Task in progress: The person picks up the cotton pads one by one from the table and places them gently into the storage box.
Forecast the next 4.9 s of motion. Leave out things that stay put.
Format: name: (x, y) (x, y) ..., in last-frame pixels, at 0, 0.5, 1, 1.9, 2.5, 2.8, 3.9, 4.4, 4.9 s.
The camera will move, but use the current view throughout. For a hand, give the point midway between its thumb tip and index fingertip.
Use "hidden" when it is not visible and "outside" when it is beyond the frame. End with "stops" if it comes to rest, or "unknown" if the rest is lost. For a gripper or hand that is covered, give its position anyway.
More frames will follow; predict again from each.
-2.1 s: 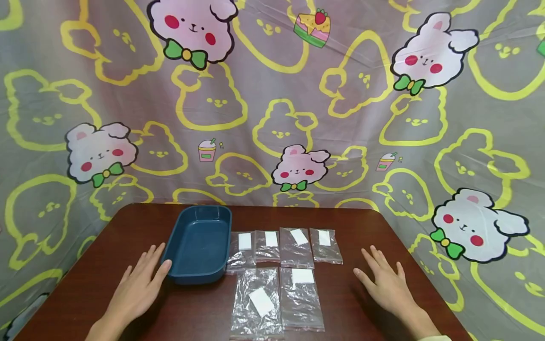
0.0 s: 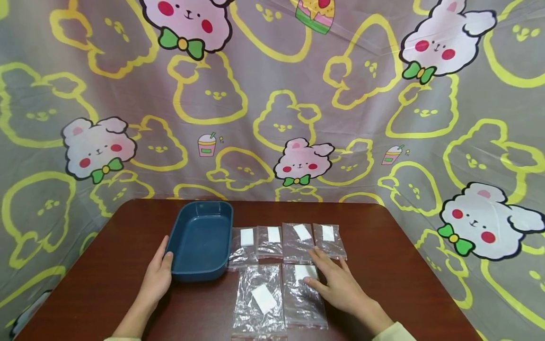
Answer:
medium clear zip bag with cotton pad: (303, 296) (303, 296) (303, 297) (308, 295) (308, 291) (308, 287) (272, 265) (249, 253) (224, 251)
right hand: (307, 266) (301, 274) (302, 281) (306, 278) (307, 274) (306, 270) (272, 247) (249, 238) (223, 235)

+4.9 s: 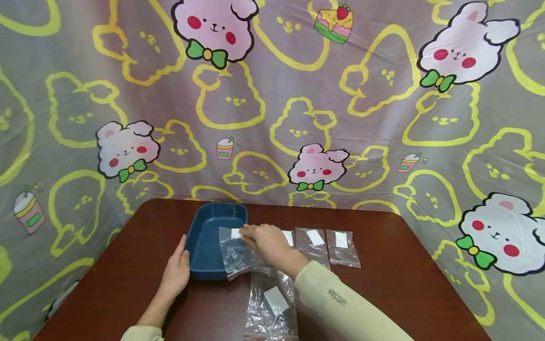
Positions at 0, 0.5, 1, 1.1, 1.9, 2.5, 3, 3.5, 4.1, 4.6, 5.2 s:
medium clear zip bag with cotton pad: (238, 251) (217, 251) (210, 245) (211, 245) (213, 250) (217, 247) stops
right hand: (238, 235) (218, 235) (214, 233) (214, 233) (214, 235) (226, 250) (256, 270) (272, 288) (279, 297) stops

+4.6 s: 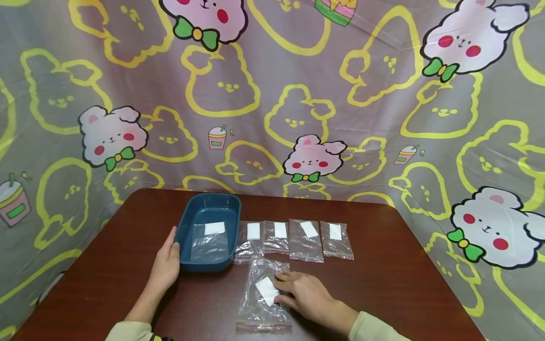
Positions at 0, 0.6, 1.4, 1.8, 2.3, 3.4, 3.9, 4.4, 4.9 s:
large clear zip bag with cotton pad: (265, 296) (266, 296) (266, 296) (265, 293) (261, 276) (231, 246) (217, 240) (207, 236) (203, 235)
right hand: (272, 292) (273, 292) (273, 292) (271, 289) (269, 273) (239, 244) (226, 238) (215, 234) (211, 232)

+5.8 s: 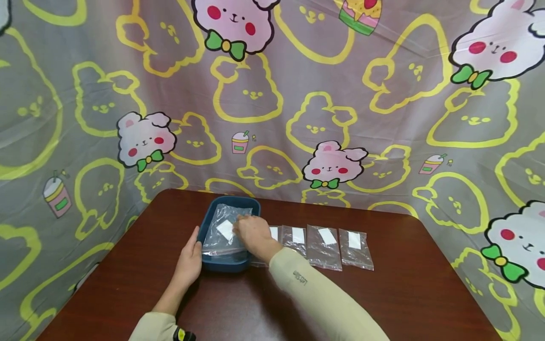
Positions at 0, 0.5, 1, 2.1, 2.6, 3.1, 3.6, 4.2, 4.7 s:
large clear zip bag with cotton pad: (226, 231) (227, 242) stops
right hand: (233, 231) (231, 232) (236, 231) (331, 243) (357, 248) stops

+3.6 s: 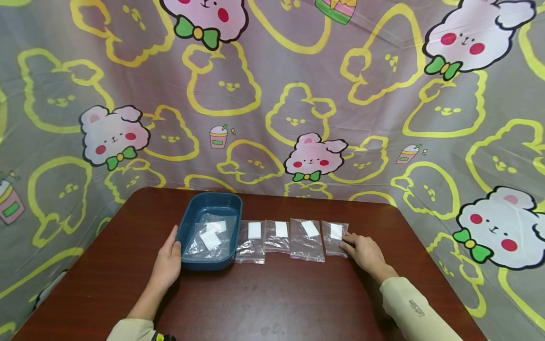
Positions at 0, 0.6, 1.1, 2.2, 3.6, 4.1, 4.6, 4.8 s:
small clear zip bag with cotton pad: (336, 239) (336, 240) (336, 240) (301, 218) (216, 216) (206, 220) (205, 223) (204, 225)
right hand: (341, 241) (343, 243) (343, 240) (308, 217) (224, 212) (213, 214) (209, 216) (209, 218)

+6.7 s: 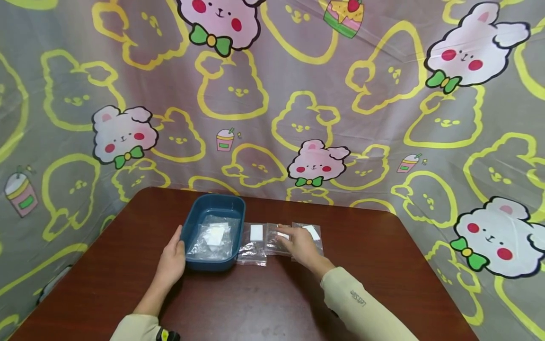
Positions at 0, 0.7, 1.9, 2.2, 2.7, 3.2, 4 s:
right hand: (275, 234) (312, 243) (313, 245) (313, 246) (314, 246) (315, 244) (313, 231)

